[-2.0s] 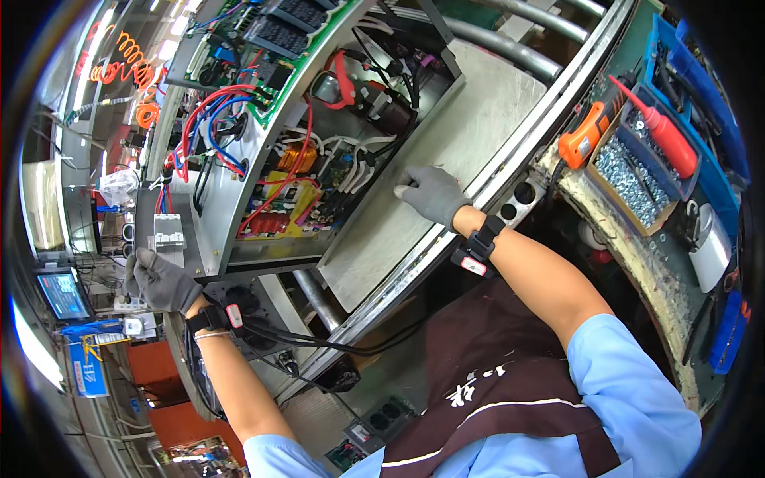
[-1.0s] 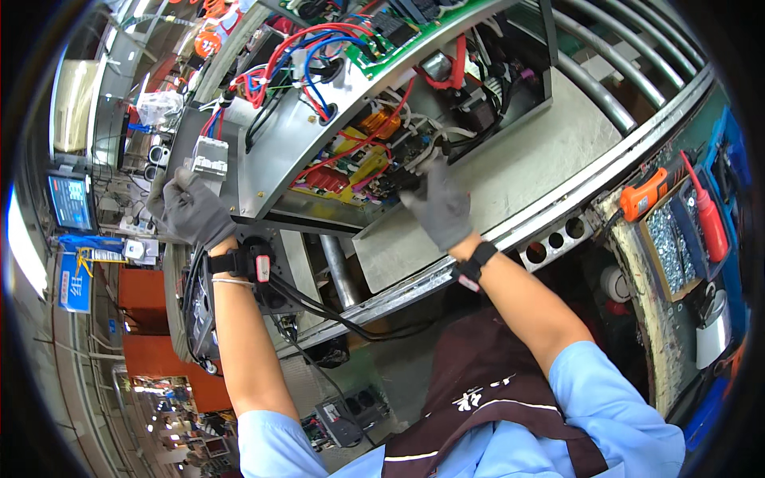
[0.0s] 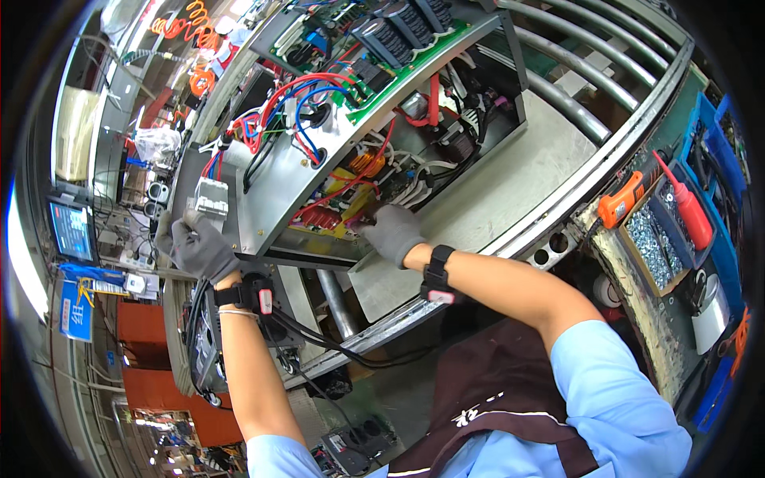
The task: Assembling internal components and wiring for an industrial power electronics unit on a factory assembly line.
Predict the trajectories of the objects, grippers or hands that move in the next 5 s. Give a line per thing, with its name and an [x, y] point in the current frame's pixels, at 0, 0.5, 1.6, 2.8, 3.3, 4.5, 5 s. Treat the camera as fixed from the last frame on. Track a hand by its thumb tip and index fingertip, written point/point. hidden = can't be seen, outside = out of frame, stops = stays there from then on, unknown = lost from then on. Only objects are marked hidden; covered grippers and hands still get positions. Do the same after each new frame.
open gray plasma cutter chassis: [341, 137] [334, 136] [307, 89] [332, 71] [347, 116] [352, 95] [313, 78]
left hand: [188, 209]/[193, 220] [184, 215]/[190, 226] [223, 228]/[221, 227] [194, 197]/[197, 198] [173, 217]/[180, 221] [183, 232]/[191, 225] [195, 193]/[222, 193]
right hand: [356, 232]/[375, 229] [343, 227]/[352, 217] [345, 235]/[359, 217] [386, 1]/outside outside outside outside

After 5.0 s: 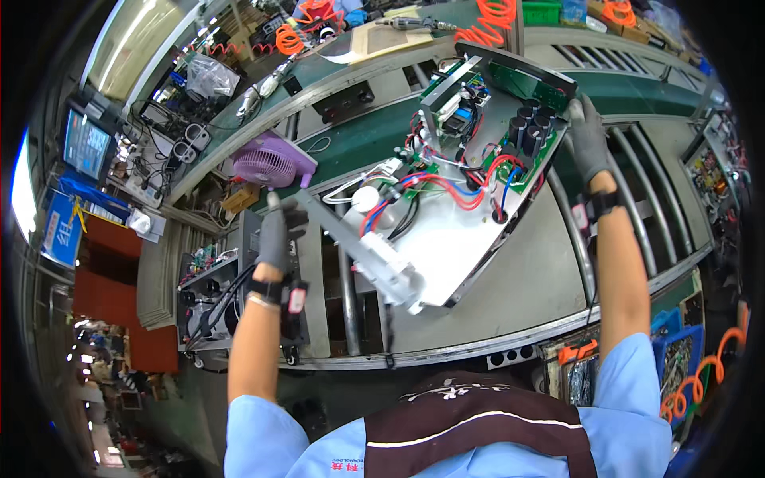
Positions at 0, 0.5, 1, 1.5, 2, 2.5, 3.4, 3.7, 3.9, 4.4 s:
open gray plasma cutter chassis: [448, 185] [442, 201] [519, 195] [512, 190] [496, 210] [484, 219] [464, 244] [452, 256] [434, 256] [434, 256]
red glue squeeze bottle: [608, 373] [608, 373] [608, 373] [608, 373] [608, 373] [608, 373] [620, 373] [638, 357] [605, 308] [393, 245]
left hand: [272, 199]/[291, 202] [317, 201]/[346, 194] [454, 250]/[470, 225] [419, 98]/[420, 91] [358, 170]/[355, 168] [337, 275]/[320, 274] [348, 297]/[336, 294] [357, 321]/[326, 305] [375, 305]/[361, 272] [373, 294]/[372, 281]
right hand: [570, 105]/[573, 98] [460, 282]/[469, 263] [660, 229]/[638, 223] [473, 304]/[579, 296] [587, 294]/[632, 265] [599, 307]/[618, 287] [610, 384]/[621, 381] [653, 372]/[649, 354] [655, 323]/[645, 269] [381, 223]/[415, 198]

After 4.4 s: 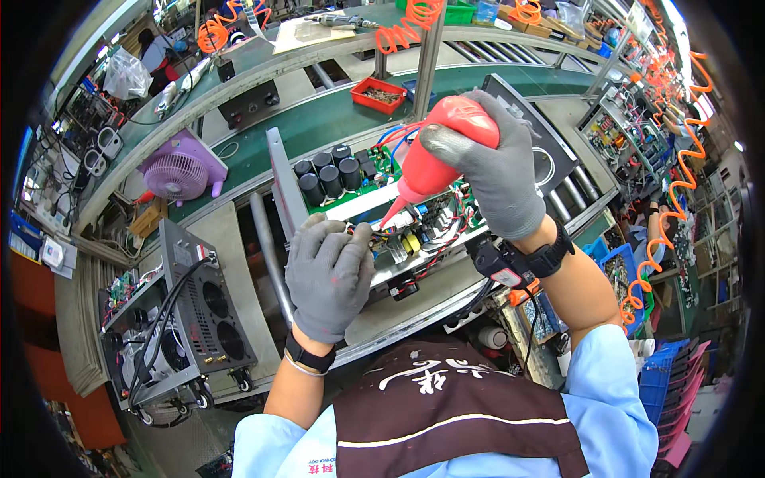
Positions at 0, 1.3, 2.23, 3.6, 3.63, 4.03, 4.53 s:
open gray plasma cutter chassis: [412, 197] [412, 197] [412, 197] [420, 202] [420, 203] [422, 200] [439, 199]
red glue squeeze bottle: [442, 149] [426, 146] [520, 165] [456, 242] [458, 243] [396, 320] [501, 256]
left hand: [364, 248]/[369, 229] [358, 249]/[367, 229] [345, 274]/[315, 221] [377, 306]/[317, 225] [376, 306]/[316, 225] [378, 307]/[317, 224] [358, 308]/[307, 229]
right hand: [429, 131]/[444, 119] [388, 164]/[421, 118] [517, 143]/[514, 132] [440, 247]/[469, 221] [444, 246]/[472, 221] [394, 346]/[407, 306] [533, 248]/[508, 245]

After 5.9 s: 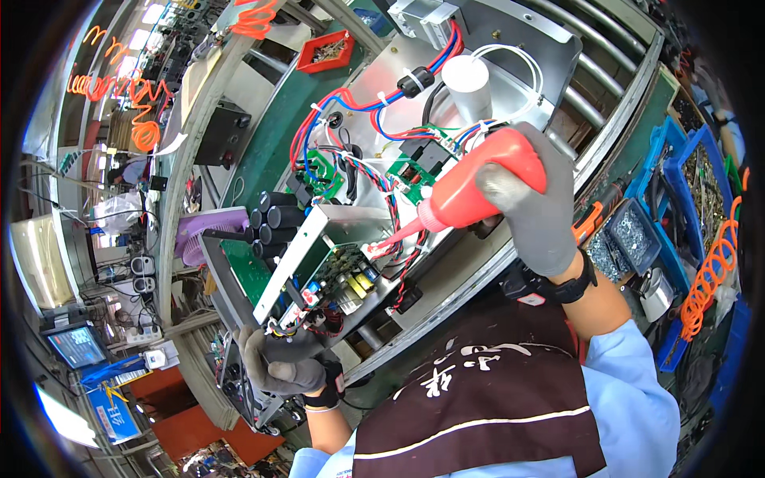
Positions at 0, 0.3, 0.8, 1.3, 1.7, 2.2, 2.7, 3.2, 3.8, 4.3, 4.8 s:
open gray plasma cutter chassis: [377, 203] [379, 198] [367, 212] [367, 213] [363, 230] [389, 262] [401, 284] [405, 278] stops
red glue squeeze bottle: [478, 182] [450, 162] [403, 151] [389, 153] [376, 159] [476, 307] [398, 328] [463, 281] [430, 335] stops
left hand: [273, 371]/[253, 346] [271, 373]/[250, 347] [272, 374]/[251, 348] [273, 375]/[251, 350] [271, 373]/[250, 347] [272, 363]/[258, 337] [271, 361]/[260, 332] [265, 363]/[255, 335] [263, 365]/[254, 336] [263, 360]/[256, 333] [267, 354]/[260, 330]
right hand: [480, 172]/[479, 151] [429, 166]/[441, 139] [372, 174]/[409, 135] [369, 182]/[398, 132] [355, 182]/[384, 145] [461, 318]/[504, 287] [392, 341]/[405, 337] [457, 282]/[475, 272] [410, 338]/[447, 329] [412, 332]/[450, 327] [413, 341]/[455, 330]

